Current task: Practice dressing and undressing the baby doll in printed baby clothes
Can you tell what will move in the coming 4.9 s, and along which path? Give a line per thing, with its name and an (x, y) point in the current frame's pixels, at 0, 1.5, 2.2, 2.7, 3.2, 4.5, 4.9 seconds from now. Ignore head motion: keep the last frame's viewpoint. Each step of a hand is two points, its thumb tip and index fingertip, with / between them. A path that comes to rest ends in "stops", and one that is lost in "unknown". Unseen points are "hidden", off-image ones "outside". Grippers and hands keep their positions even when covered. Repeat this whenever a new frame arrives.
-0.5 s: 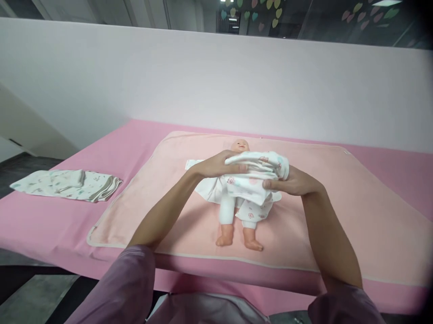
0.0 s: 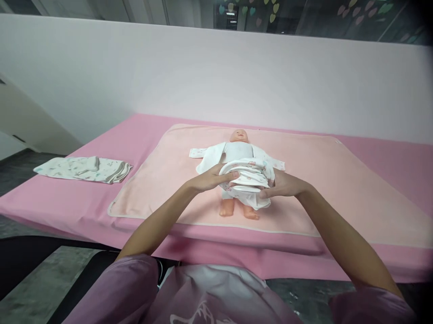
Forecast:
printed white baby pants: (247, 180) (239, 193) (240, 190) stops
left hand: (242, 177)/(246, 179) (233, 189)/(231, 183) (244, 185)/(244, 186) (241, 186)/(244, 187) (246, 182)/(249, 184) (242, 188)/(244, 190) (236, 193)/(235, 193)
right hand: (257, 193)/(242, 178) (243, 181)/(243, 184) (248, 175)/(248, 179) (246, 184)/(238, 184) (244, 196)/(241, 193) (243, 196)/(238, 181) (248, 184)/(239, 184)

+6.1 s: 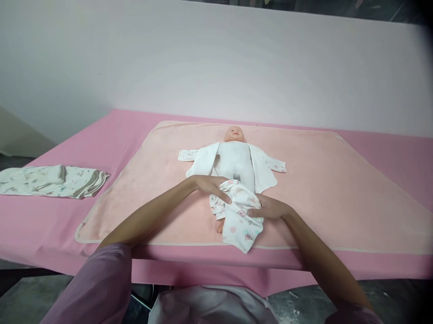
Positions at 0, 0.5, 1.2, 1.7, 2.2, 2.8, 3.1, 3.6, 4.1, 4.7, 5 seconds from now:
printed white baby pants: (238, 211) (237, 208) (237, 211) (238, 211) (247, 220) (253, 222) (254, 223) (255, 222) (245, 213) (243, 208) (238, 204)
left hand: (227, 209)/(236, 204) (229, 216)/(235, 209) (225, 226)/(231, 213) (231, 222)/(241, 208) (246, 214)/(239, 214) (250, 222)/(256, 209) (252, 222)/(254, 208) (250, 226)/(253, 212) (241, 217)/(252, 200) (244, 220)/(243, 196) (236, 185)/(227, 191)
right hand: (247, 214)/(234, 203) (248, 219)/(235, 208) (251, 227)/(236, 208) (246, 226)/(233, 202) (251, 230)/(250, 224) (261, 231)/(261, 223) (261, 229)/(260, 225) (262, 230)/(259, 225) (257, 221)/(257, 211) (254, 187)/(248, 189) (250, 182)/(245, 181)

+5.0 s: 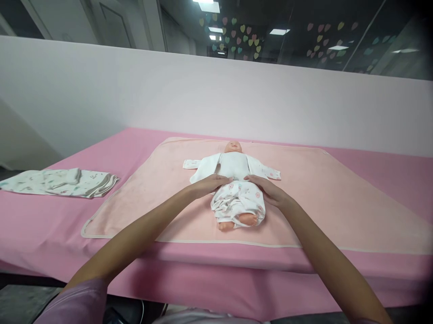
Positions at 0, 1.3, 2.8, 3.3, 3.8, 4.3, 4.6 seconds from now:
printed white baby pants: (237, 201) (233, 196) (234, 191) (234, 190) (233, 194) (235, 191) (236, 191)

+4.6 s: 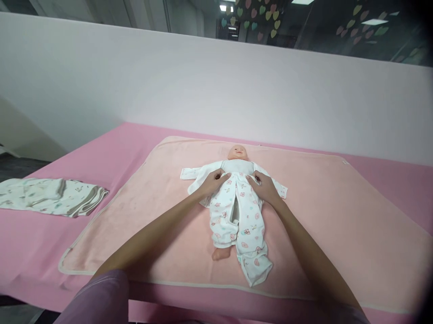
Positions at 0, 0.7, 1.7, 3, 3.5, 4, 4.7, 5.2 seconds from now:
printed white baby pants: (239, 218) (237, 214) (235, 215) hidden hidden (242, 210) (242, 204) (242, 200)

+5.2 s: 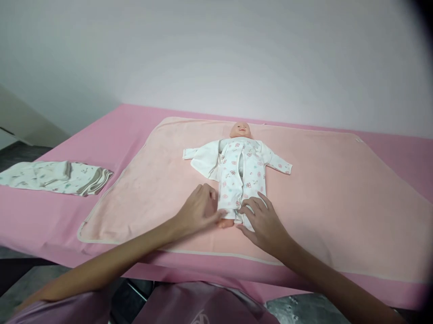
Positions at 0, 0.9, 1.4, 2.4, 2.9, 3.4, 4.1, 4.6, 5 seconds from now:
printed white baby pants: (242, 178) (243, 212) (247, 208) (241, 186) (238, 187) (236, 189) (232, 196) stops
printed white baby shirt: (212, 157) (212, 157) (212, 157) (212, 157) (212, 157) (212, 157) (236, 160) stops
left hand: (224, 206)/(216, 198) (226, 244)/(229, 228) (228, 228)/(230, 222) (224, 186)/(222, 186) (231, 191)/(232, 186) unknown
right hand: (239, 219)/(238, 213) (258, 237)/(263, 224) (279, 235)/(276, 225) (259, 185)/(260, 189) (253, 185)/(248, 184) (264, 197)/(265, 197) (270, 176)/(273, 179) (251, 181)/(250, 175) (261, 183)/(261, 187)

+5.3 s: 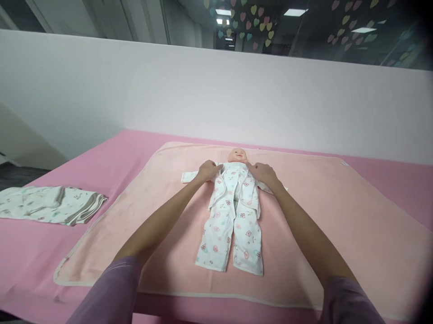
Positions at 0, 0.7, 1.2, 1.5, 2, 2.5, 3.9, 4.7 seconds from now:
left hand: (223, 167)/(217, 169) (227, 203)/(225, 198) (232, 202)/(230, 200) (232, 197)/(232, 197) (234, 182)/(234, 185) (233, 182)/(234, 184) (237, 181)/(235, 184) (227, 190)/(225, 186)
right hand: (247, 166)/(256, 173) (244, 203)/(248, 203) (245, 185)/(251, 194) (240, 178)/(248, 184) (241, 179)/(241, 181) (240, 181)/(241, 181) (238, 182)/(238, 183) (237, 196)/(239, 187)

